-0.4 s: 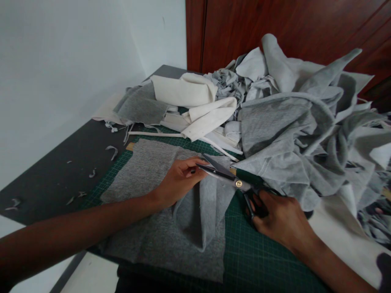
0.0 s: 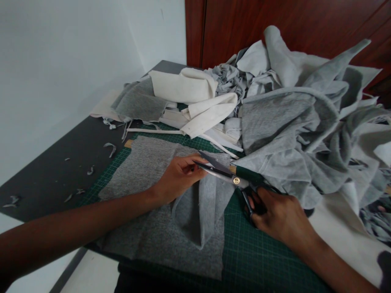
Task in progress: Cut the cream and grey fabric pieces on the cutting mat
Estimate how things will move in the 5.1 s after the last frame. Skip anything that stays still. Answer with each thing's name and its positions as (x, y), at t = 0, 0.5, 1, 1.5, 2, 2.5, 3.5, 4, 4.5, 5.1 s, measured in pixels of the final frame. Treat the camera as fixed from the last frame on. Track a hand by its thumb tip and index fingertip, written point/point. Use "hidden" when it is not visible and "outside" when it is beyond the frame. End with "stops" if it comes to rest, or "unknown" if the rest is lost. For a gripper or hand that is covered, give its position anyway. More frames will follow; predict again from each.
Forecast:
left hand: (209, 172)/(210, 170) (211, 175)/(210, 173) (210, 174)/(206, 177) (206, 165)/(207, 167) (205, 169)/(207, 168) (204, 167)/(205, 168) (207, 169)/(206, 177) (206, 169)/(204, 175) stops

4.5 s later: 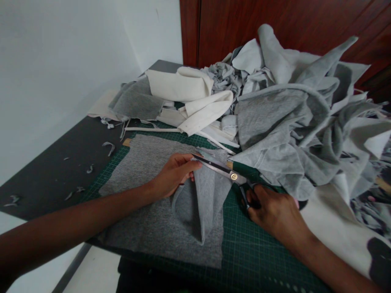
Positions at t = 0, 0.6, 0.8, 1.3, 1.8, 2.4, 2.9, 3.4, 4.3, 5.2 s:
black-handled tailor's scissors: (234, 176) (234, 176) (234, 176) (234, 176) (233, 176) (234, 175) (234, 176) (234, 176) (239, 166) (235, 174)
folded grey hemmed fabric piece: (203, 199) (203, 199) (203, 200) (204, 200) (204, 200) (204, 200) (204, 200) (204, 200) (204, 194) (198, 190)
left hand: (203, 164)/(202, 170) (204, 166)/(200, 171) (203, 167)/(200, 172) (204, 169)/(199, 174) (204, 169)/(198, 174) (206, 168)/(201, 173) (206, 168)/(199, 174) (206, 169)/(199, 174) (204, 160)/(204, 167) (196, 154)/(200, 153)

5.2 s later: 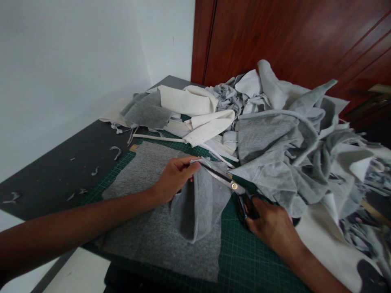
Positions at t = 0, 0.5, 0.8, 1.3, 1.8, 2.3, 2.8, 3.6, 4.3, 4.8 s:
folded grey hemmed fabric piece: (200, 199) (204, 204) stops
left hand: (201, 165)/(204, 164) (206, 171)/(204, 177) (207, 173)/(207, 178) (205, 175)/(206, 180) (206, 174)/(207, 179) (206, 174)/(206, 180) (205, 169)/(205, 175) (207, 173)/(209, 170) (207, 174)/(208, 173) (208, 173)/(206, 175)

